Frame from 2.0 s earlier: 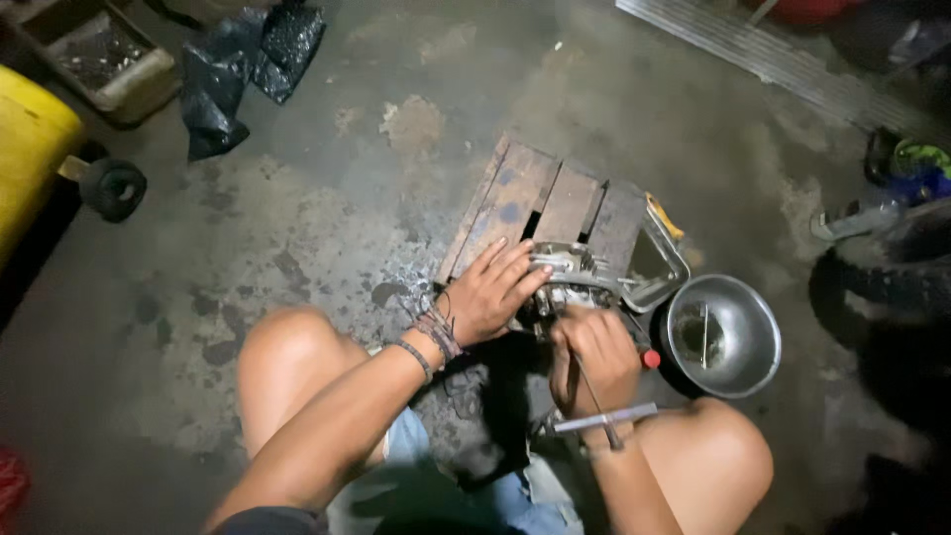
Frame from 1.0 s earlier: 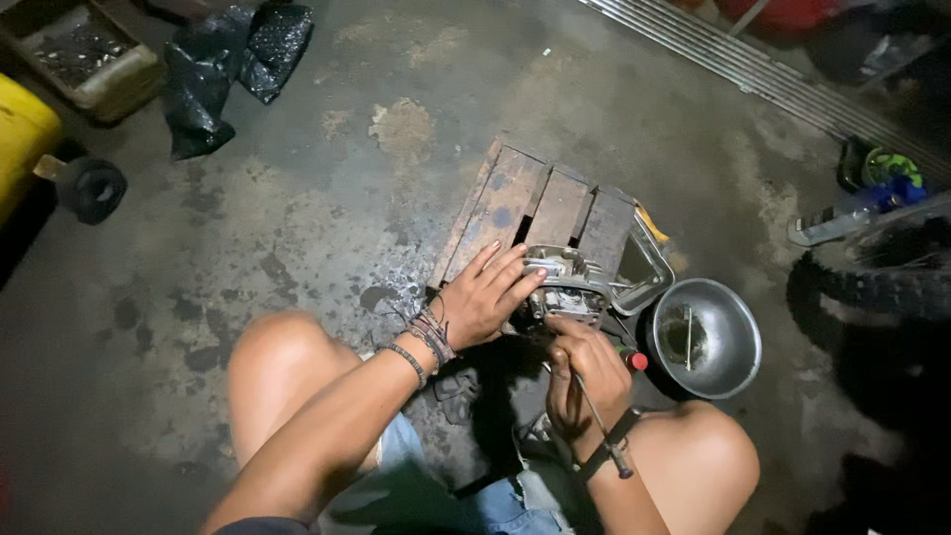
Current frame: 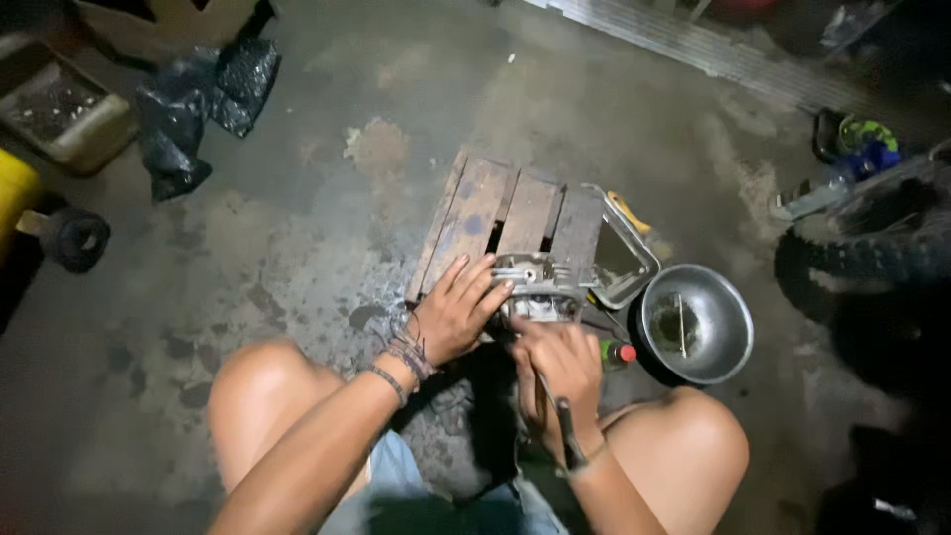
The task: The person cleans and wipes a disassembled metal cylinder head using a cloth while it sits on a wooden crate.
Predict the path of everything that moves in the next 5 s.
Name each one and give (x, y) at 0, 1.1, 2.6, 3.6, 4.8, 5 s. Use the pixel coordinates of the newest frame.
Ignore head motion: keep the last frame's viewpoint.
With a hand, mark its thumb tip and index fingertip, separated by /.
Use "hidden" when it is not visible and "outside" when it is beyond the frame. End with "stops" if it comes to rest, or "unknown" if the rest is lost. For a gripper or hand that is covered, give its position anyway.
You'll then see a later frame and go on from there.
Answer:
metal cylinder head: (532, 291) (533, 291) (534, 287) (531, 294) (503, 263) (502, 265)
T-handle socket wrench: (553, 407) (548, 407) (554, 400) (623, 357) (622, 297) (601, 350)
left hand: (483, 308)/(510, 284) (495, 306)/(516, 282) (480, 306)/(509, 273) (493, 316)/(508, 271) (489, 312)/(473, 224) (489, 314)/(473, 225)
right hand: (520, 350)/(517, 355) (511, 342)/(514, 348) (516, 333)/(505, 323) (584, 321)/(551, 319) (632, 286)/(595, 292) (555, 314)/(532, 317)

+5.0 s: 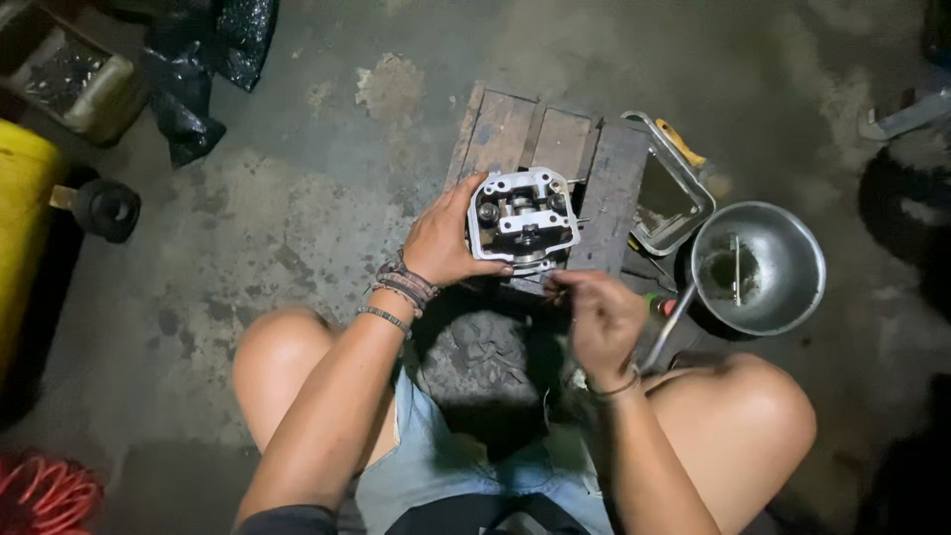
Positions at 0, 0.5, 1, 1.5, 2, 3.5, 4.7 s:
T-handle socket wrench: (636, 315) (534, 312) (507, 311) (524, 320) (521, 324) (514, 306) (520, 319)
left hand: (509, 274)/(487, 175) (502, 269)/(488, 173) (494, 262)/(489, 174) (495, 266)/(486, 173) (500, 264)/(485, 172) (490, 256)/(487, 172) (497, 267)/(485, 172)
right hand: (582, 277)/(556, 279) (496, 273)/(488, 269) (485, 272)/(479, 258) (496, 279)/(486, 263) (493, 276)/(484, 256) (482, 259)/(477, 248) (492, 278)/(481, 268)

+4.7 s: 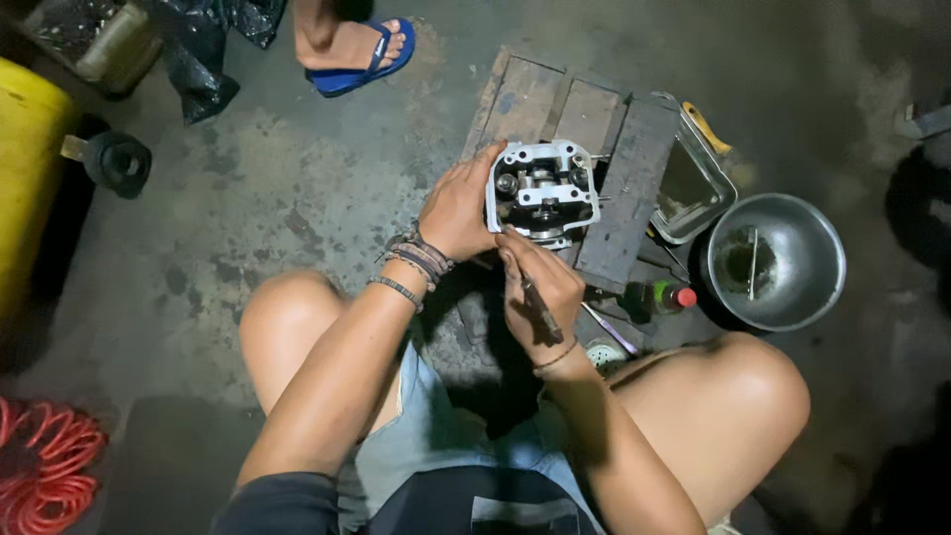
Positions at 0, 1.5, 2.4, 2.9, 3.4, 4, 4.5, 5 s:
T-handle socket wrench: (532, 294) (517, 291) (549, 154) (538, 173) (541, 156) (530, 110) (509, 223) (533, 298)
left hand: (509, 242)/(505, 142) (512, 236)/(507, 141) (519, 245)/(498, 142) (520, 238)/(499, 143) (521, 238)/(497, 143) (519, 235)/(495, 141) (502, 224)/(496, 148) (511, 244)/(497, 142)
right hand: (506, 250)/(495, 240) (492, 234)/(487, 226) (510, 159)/(507, 161) (497, 173)/(498, 172) (513, 172)/(504, 163) (502, 150)/(502, 144) (502, 223)/(497, 217) (492, 244)/(494, 236)

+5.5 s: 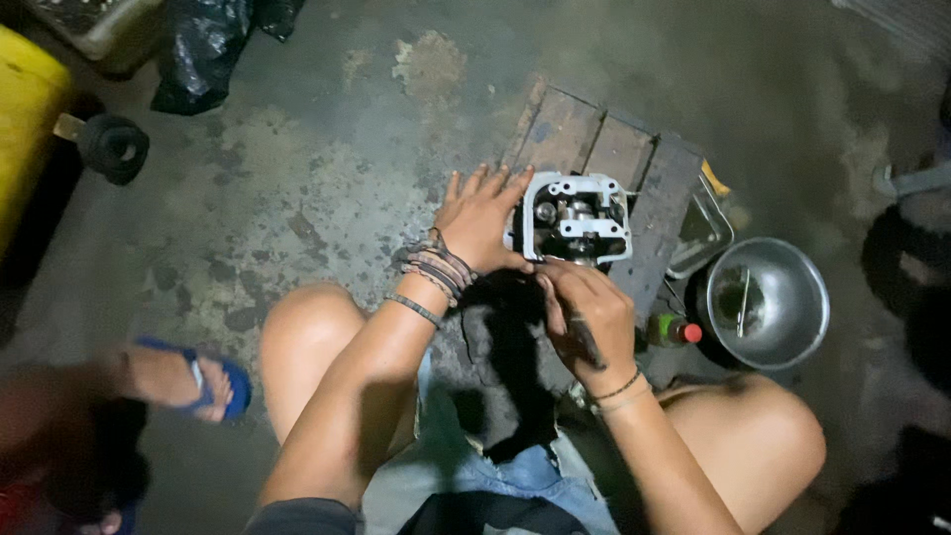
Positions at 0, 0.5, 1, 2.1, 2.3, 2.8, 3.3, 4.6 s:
T-handle socket wrench: (576, 324) (556, 328) (586, 307) (608, 294) (591, 295) (605, 324) (615, 298) (583, 224)
right hand: (537, 279)/(533, 272) (531, 275)/(535, 271) (540, 259)/(538, 259) (556, 255)/(544, 255) (540, 255)/(532, 256) (543, 276)/(534, 277) (552, 249)/(545, 253) (554, 239)/(545, 236)

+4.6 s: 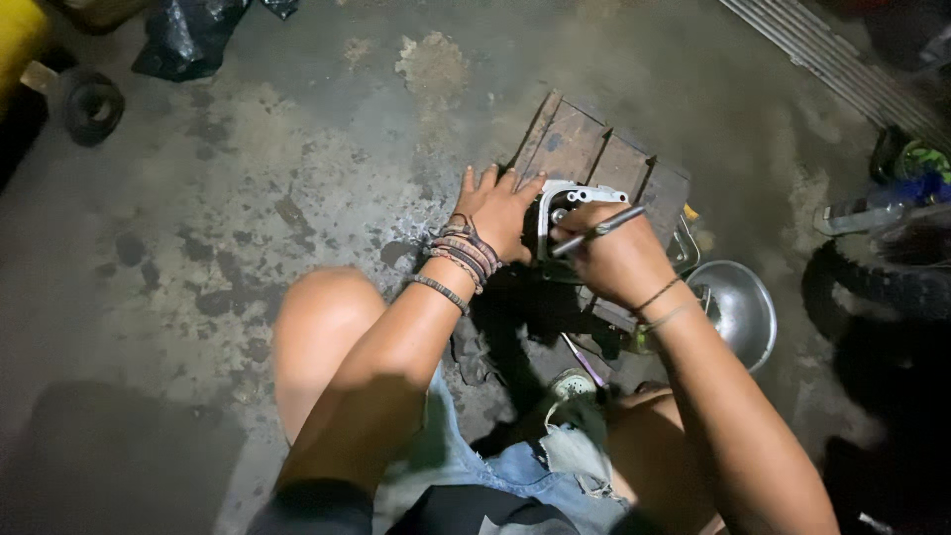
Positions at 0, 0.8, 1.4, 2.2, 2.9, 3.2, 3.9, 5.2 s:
T-handle socket wrench: (597, 232) (574, 274) (591, 315) (594, 317) (602, 307) (610, 201) (583, 249) (592, 304)
right hand: (569, 243)/(560, 240) (562, 276)/(554, 259) (562, 269)/(553, 269) (570, 264)/(560, 257) (566, 247)/(556, 241) (573, 197)/(564, 202) (556, 233)/(549, 227) (565, 275)/(553, 257)

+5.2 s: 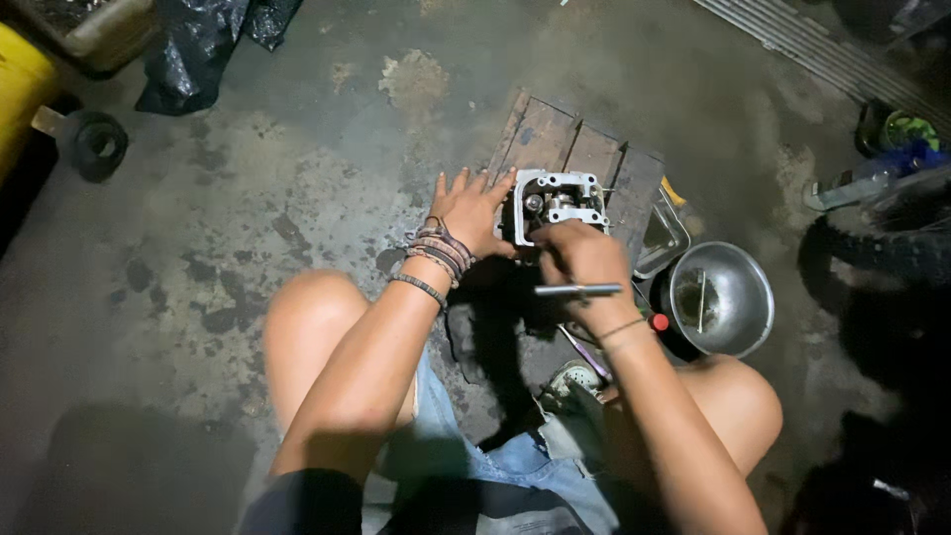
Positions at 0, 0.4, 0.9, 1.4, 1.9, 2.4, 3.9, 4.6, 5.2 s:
metal cylinder head: (559, 208) (558, 208) (559, 208) (558, 208) (560, 208) (561, 205) (584, 225) stops
T-handle socket wrench: (574, 284) (575, 268) (602, 270) (567, 284) (561, 270) (602, 273) (689, 312) (686, 300) (693, 302)
left hand: (513, 255)/(509, 178) (516, 256)/(512, 173) (515, 257)/(513, 171) (514, 254)/(512, 173) (512, 253)/(513, 172) (520, 257)/(512, 171) (578, 260)/(572, 197) (572, 264)/(571, 198) (572, 267)/(573, 202)
right hand: (546, 258)/(533, 242) (541, 244)/(530, 237) (556, 243)/(537, 231) (542, 252)/(526, 244) (540, 251)/(523, 240) (557, 249)/(542, 246) (655, 276)/(639, 259) (649, 264)/(631, 259) (653, 266)/(637, 268)

